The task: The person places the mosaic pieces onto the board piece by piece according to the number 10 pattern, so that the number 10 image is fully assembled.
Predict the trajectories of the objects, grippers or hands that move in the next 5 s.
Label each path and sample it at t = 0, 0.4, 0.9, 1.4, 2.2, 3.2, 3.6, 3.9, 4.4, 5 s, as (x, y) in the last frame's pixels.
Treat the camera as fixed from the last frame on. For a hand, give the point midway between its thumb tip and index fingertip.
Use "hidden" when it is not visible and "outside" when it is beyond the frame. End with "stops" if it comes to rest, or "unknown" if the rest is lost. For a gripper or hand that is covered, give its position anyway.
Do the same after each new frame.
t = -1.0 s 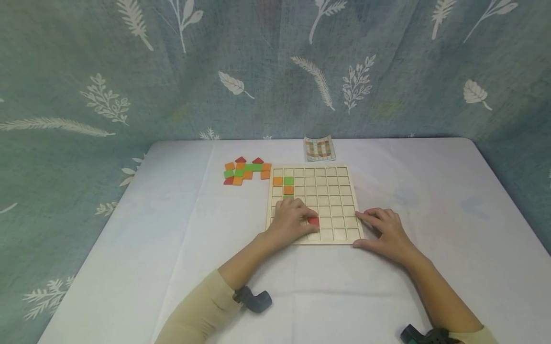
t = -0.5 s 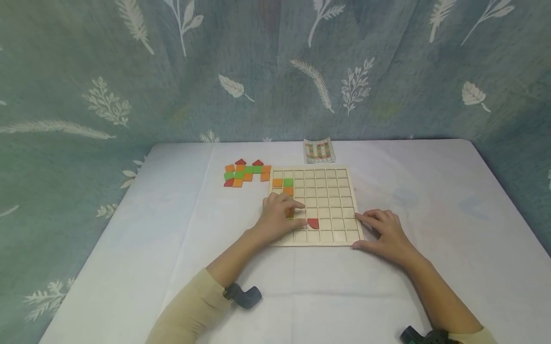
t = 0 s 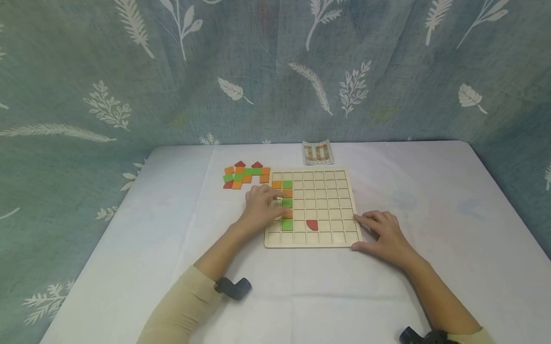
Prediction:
orange square tile: (264, 179) (264, 179) (264, 179) (264, 180) (261, 192) (269, 222) (272, 225) stops
left hand: (279, 203) (263, 189) (253, 180) (252, 180) (249, 194) (257, 223) (260, 226) (263, 226) (262, 223) (248, 201)

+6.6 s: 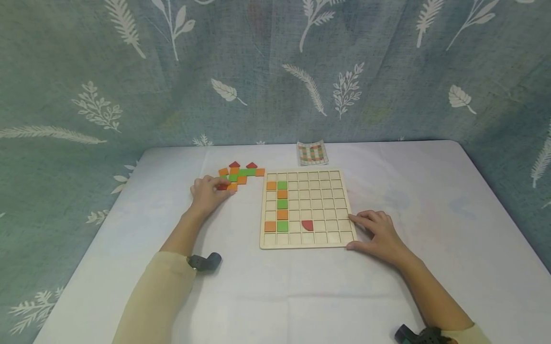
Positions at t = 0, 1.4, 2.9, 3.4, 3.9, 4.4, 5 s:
orange square tile: (232, 187) (249, 202) (293, 224) stops
left hand: (222, 187) (239, 203) (281, 225) (283, 226) (277, 218) (259, 199) (239, 181)

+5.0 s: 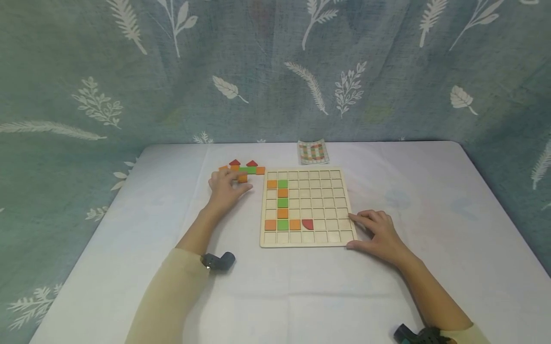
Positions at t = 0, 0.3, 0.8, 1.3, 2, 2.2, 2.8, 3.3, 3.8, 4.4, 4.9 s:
orange square tile: (243, 179) (243, 179) (244, 180) (245, 187) (253, 194) (260, 194) (288, 203) (310, 215) (321, 224) stops
left hand: (239, 179) (234, 176) (233, 179) (234, 186) (243, 194) (251, 196) (279, 205) (301, 217) (312, 224) (309, 220) (299, 214)

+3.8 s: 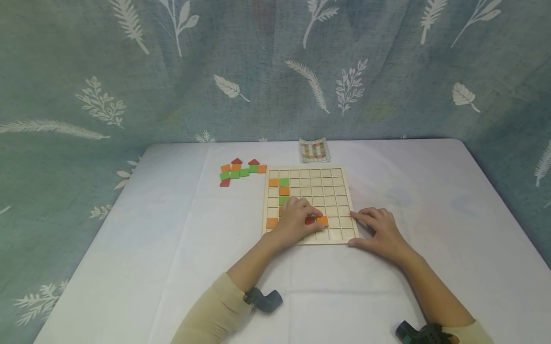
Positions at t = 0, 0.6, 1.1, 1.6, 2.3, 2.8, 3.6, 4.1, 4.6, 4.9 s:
red quarter-circle tile: (225, 183) (225, 183) (225, 183) (225, 183) (225, 183) (225, 184) (229, 185) (235, 187) (240, 188) (242, 187)
left hand: (314, 222) (310, 218) (301, 212) (278, 204) (241, 191) (218, 182) (216, 184) (223, 185) (231, 188) (231, 188)

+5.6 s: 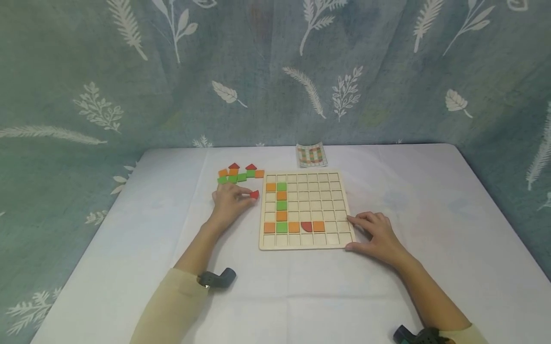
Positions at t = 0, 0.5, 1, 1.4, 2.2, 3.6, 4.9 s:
red quarter-circle tile: (255, 195) (272, 198) (293, 206) (311, 213) (332, 226) stops
left hand: (244, 196) (262, 200) (283, 208) (300, 216) (320, 227) (305, 215) (250, 191)

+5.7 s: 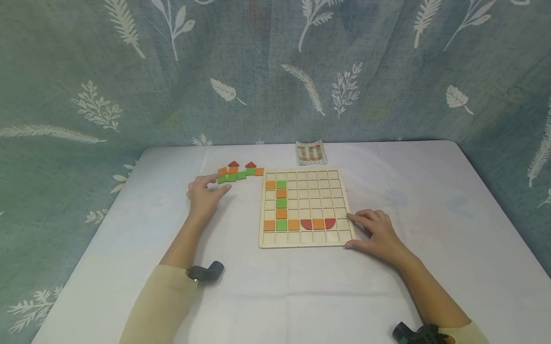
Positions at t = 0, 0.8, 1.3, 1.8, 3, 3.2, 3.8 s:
green square tile: (222, 179) (222, 179) (223, 181) (229, 187) (270, 194) (278, 199) (298, 207)
left hand: (216, 179) (209, 179) (210, 182) (217, 187) (259, 196) (267, 200) (287, 208)

